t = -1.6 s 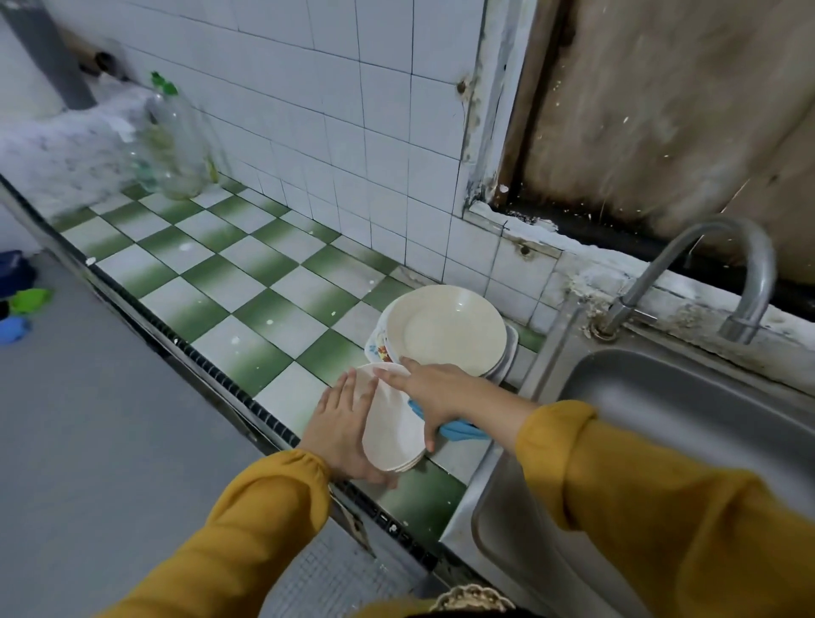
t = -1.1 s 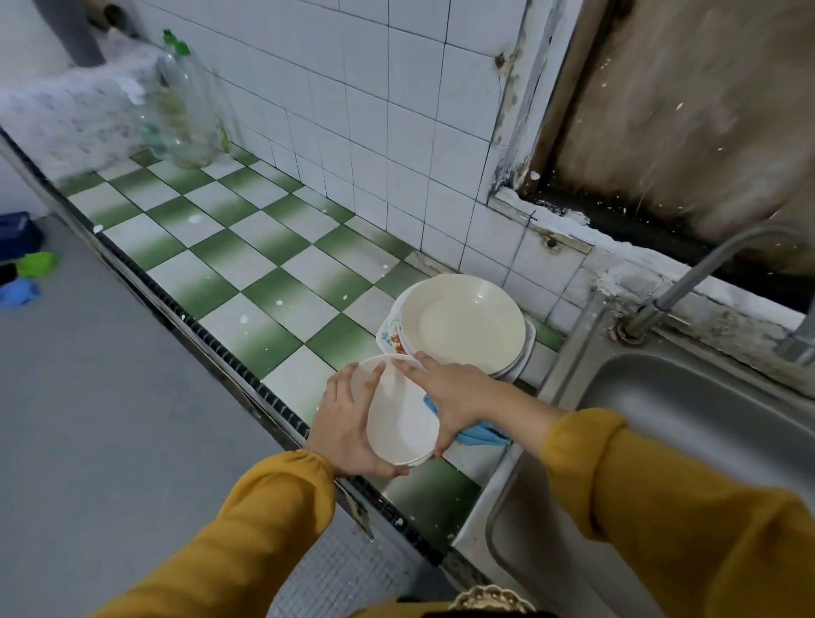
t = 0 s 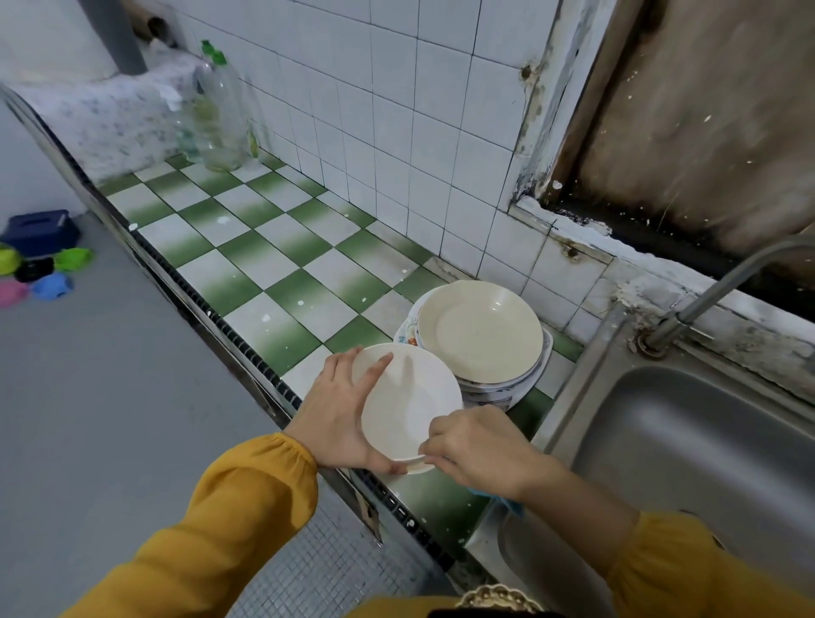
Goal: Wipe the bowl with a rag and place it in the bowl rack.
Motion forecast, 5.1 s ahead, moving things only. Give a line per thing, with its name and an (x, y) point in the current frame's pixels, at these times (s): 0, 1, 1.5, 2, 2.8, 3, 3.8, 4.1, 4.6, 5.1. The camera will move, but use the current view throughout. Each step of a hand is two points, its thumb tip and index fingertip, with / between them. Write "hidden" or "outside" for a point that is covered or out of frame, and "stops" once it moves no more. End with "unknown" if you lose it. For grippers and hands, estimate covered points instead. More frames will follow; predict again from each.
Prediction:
blue rag: (507, 503) (494, 481) (493, 481) (494, 466) (478, 453) (477, 455) outside outside outside outside
white bowl: (405, 403) (413, 441) (409, 431) (411, 416) (405, 406) (405, 409) (751, 455) outside outside outside
left hand: (406, 463)/(389, 351) (420, 441)/(420, 409) (407, 404)/(406, 388) (427, 423)/(400, 362) (409, 418)/(363, 354) (415, 423)/(366, 365) (792, 448)/(773, 414) outside outside outside
right hand: (421, 446)/(422, 455) (440, 436)/(419, 407) (437, 467)/(418, 380) (430, 443)/(419, 363) (434, 401)/(443, 362) (443, 394)/(453, 372) (792, 455)/(793, 372) outside outside outside

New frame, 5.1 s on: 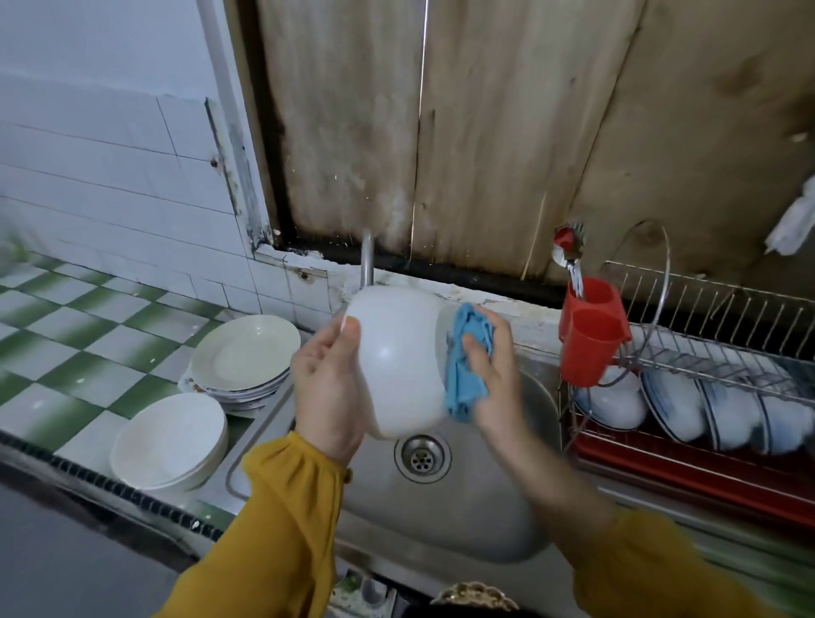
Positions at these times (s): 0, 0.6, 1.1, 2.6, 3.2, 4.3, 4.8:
blue rag: (466, 362) (487, 346) (435, 312) (489, 319) (417, 322) (354, 396) (360, 383)
white bowl: (401, 362) (406, 368) (407, 354) (419, 348) (398, 350) (373, 349) (372, 350)
left hand: (352, 321)/(370, 312) (359, 320)/(364, 289) (389, 307)/(363, 264) (374, 301)/(348, 284) (355, 292)/(364, 269) (318, 297)/(344, 272) (315, 291)/(335, 272)
right hand: (463, 327)/(465, 305) (478, 317)/(461, 325) (439, 289)/(439, 252) (491, 300)/(495, 265) (424, 287)/(431, 262) (358, 407)/(325, 390) (381, 395)/(333, 375)

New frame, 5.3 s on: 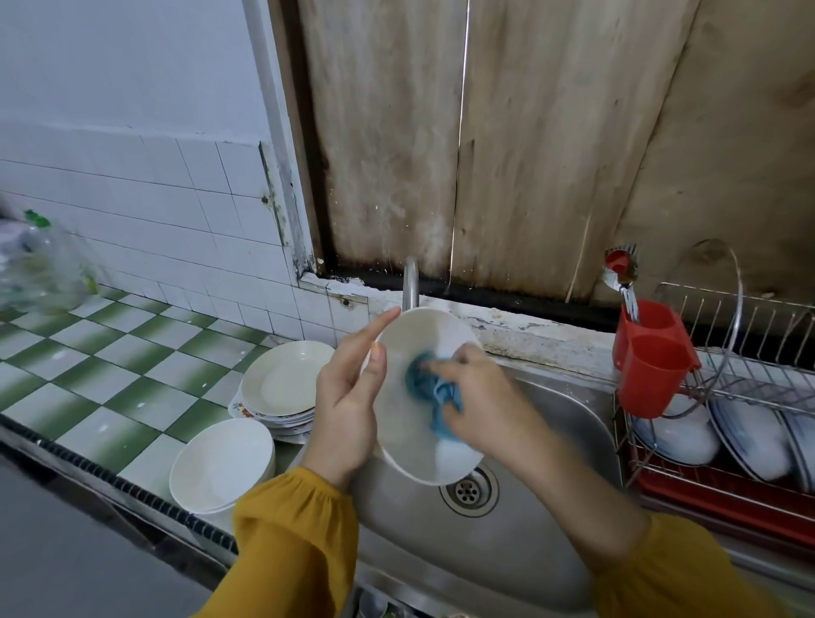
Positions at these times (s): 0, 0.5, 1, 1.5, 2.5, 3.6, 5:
blue rag: (434, 389) (435, 343) (431, 376) (465, 400) (472, 402) (621, 511) hidden
white bowl: (427, 396) (430, 397) (470, 411) (463, 423) (512, 437) (683, 525) hidden
left hand: (384, 336)/(401, 308) (392, 333)/(410, 307) (418, 345)/(437, 322) (422, 361)/(434, 334) (463, 369)/(480, 347) (654, 420)/(692, 409) unknown
right hand: (447, 393)/(413, 353) (462, 366)/(429, 325) (406, 397)/(427, 356) (490, 414)/(457, 384) (448, 407)/(469, 369) (589, 502)/(605, 445) unknown

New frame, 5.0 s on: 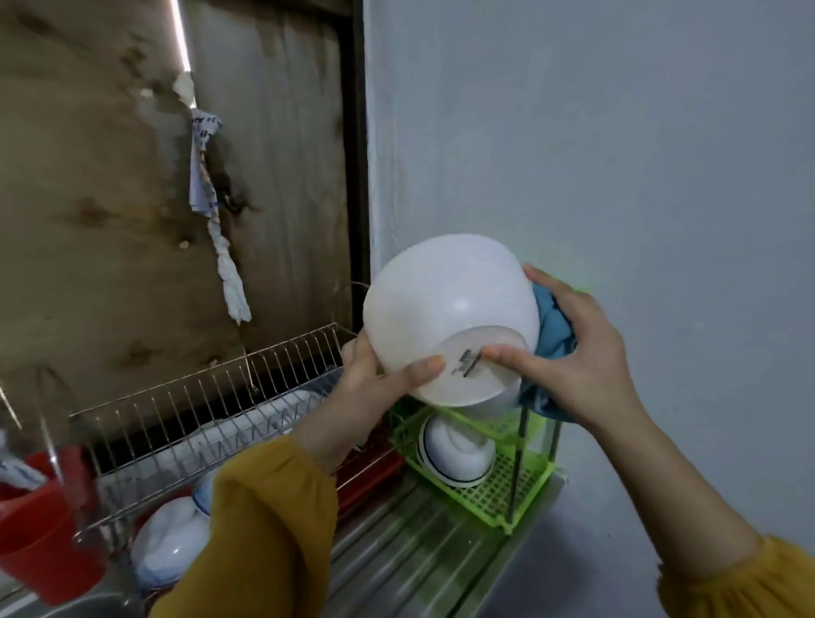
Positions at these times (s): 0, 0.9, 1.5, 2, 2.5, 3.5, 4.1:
blue rag: (550, 350) (534, 279) (520, 274) (415, 282) outside hidden hidden
white bowl: (451, 324) (475, 258) (468, 272) (475, 262) hidden hidden hidden
left hand: (439, 358)/(401, 312) (475, 290)/(438, 259) (470, 287)/(423, 269) (349, 290)/(325, 262) outside unknown
right hand: (481, 354)/(518, 268) (491, 283)/(500, 232) (480, 278)/(503, 241) (383, 289)/(385, 241) outside unknown

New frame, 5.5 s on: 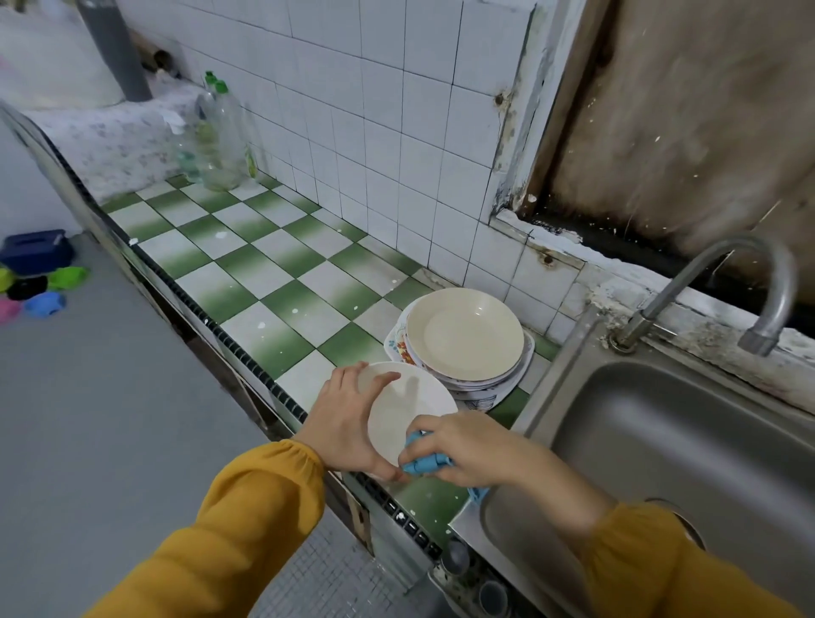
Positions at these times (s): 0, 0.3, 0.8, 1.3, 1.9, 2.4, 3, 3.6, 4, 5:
blue rag: (433, 461) (437, 464) (452, 459) (461, 449) (449, 405) (452, 394) (515, 367) outside outside outside
white bowl: (402, 414) (402, 435) (392, 442) (395, 440) (404, 424) (397, 390) (441, 389) outside hidden hidden
left hand: (405, 473)/(395, 370) (410, 479)/(391, 370) (404, 445)/(383, 397) (383, 478)/(397, 387) (405, 462)/(383, 373) (418, 404)/(367, 355) (453, 369)/(397, 322) outside outside outside
right hand: (429, 468)/(397, 459) (433, 465)/(398, 454) (422, 456)/(402, 436) (429, 442)/(414, 416) (412, 475)/(412, 379) (431, 396)/(433, 350) (518, 331)/(539, 305) outside outside outside

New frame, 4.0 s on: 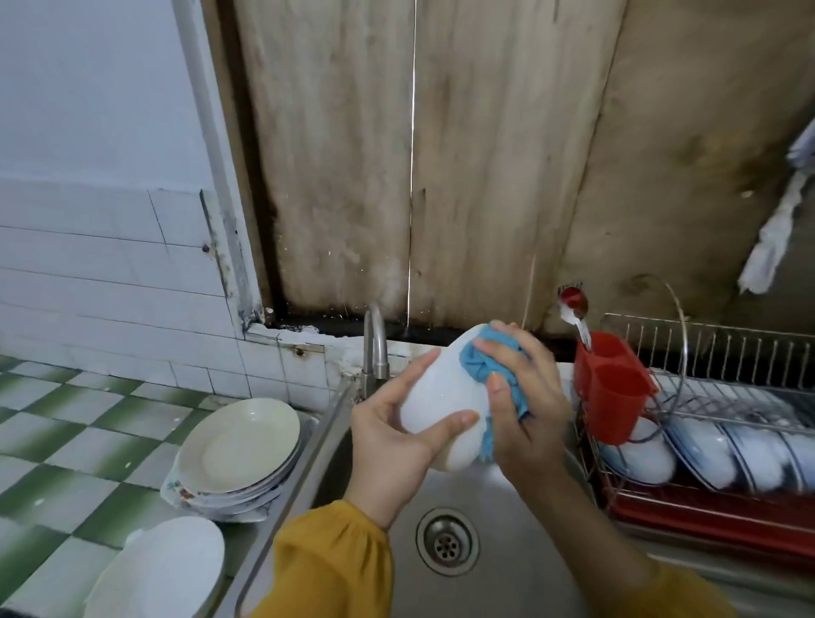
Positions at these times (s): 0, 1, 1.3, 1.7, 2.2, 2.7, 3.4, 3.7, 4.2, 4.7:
blue rag: (494, 376) (579, 424) (582, 395) (532, 354) (549, 364) (562, 385) (553, 389) (600, 402) (584, 377) (595, 400)
white bowl: (448, 398) (525, 427) (539, 422) (512, 385) (501, 348) (510, 347) (522, 424) (559, 406) (544, 427) (543, 441)
left hand: (479, 422)/(448, 355) (535, 434)/(470, 386) (505, 407)/(482, 372) (496, 367)/(475, 329) (467, 326)/(448, 298) (443, 331)/(447, 307) (531, 371)/(541, 344) (514, 387)/(516, 357) (519, 409)/(510, 371) (491, 417)/(486, 394)
right hand: (494, 364)/(475, 340) (581, 413)/(569, 367) (583, 355)/(573, 329) (525, 331)/(495, 324) (532, 373)/(533, 330) (573, 337)/(556, 322) (548, 378)/(530, 334) (563, 350)/(576, 369) (578, 356)/(556, 328) (588, 367)/(566, 331)

